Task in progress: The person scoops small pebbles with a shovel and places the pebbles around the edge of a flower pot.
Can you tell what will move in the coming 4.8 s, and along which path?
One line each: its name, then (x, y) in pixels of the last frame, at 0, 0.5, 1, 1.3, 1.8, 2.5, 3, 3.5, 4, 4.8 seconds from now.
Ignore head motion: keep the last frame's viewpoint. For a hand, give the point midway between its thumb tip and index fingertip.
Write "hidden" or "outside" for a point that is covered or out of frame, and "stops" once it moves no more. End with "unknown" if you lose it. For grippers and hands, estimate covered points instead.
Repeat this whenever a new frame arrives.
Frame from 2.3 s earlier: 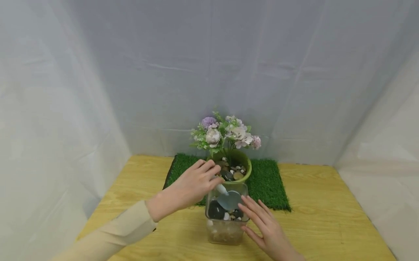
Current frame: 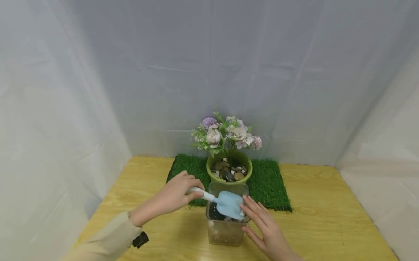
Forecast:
light blue shovel with white handle: (217, 201) (207, 184) (204, 164) (209, 165) (208, 162) (213, 183) (221, 201) stops
small white pebble: (242, 213) (232, 190) (226, 169) (229, 175) hidden hidden hidden hidden hidden hidden
left hand: (199, 192) (187, 178) (187, 160) (194, 160) (192, 158) (198, 174) (213, 188) (218, 193) (215, 190) (214, 191)

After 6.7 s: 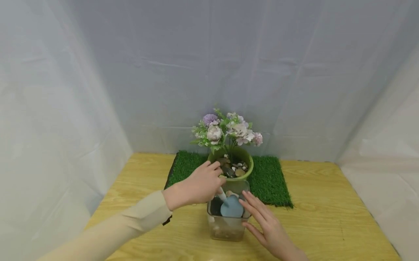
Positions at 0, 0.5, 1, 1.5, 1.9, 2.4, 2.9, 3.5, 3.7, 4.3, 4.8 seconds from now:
light blue shovel with white handle: (225, 202) (225, 200) (224, 202) (221, 200) (211, 193) (203, 179) (209, 162) (214, 157) (211, 157) (184, 173) (168, 188)
small gray-brown pebble: hidden hidden hidden hidden (235, 204) (227, 185) (228, 171) hidden hidden hidden hidden
left hand: (217, 187) (217, 188) (214, 193) (207, 190) (193, 187) (185, 174) (194, 157) (200, 153) (194, 154) (167, 175) (153, 192)

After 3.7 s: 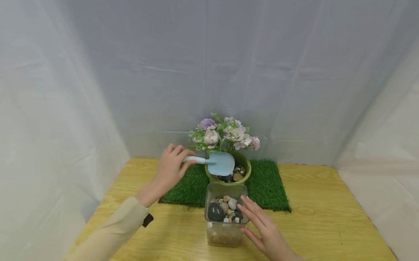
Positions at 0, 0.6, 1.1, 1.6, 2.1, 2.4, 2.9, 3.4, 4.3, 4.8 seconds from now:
light blue shovel with white handle: (208, 161) (182, 177) (165, 193) (153, 206) (154, 211) stops
left hand: (192, 158) (164, 180) (150, 197) (136, 215) (141, 225) (145, 226) (146, 209) (151, 175) (202, 162) (202, 162)
right hand: (234, 216) (234, 215) (234, 215) (234, 216) (233, 215) (234, 216) (237, 215) (255, 191) (245, 160) (242, 160)

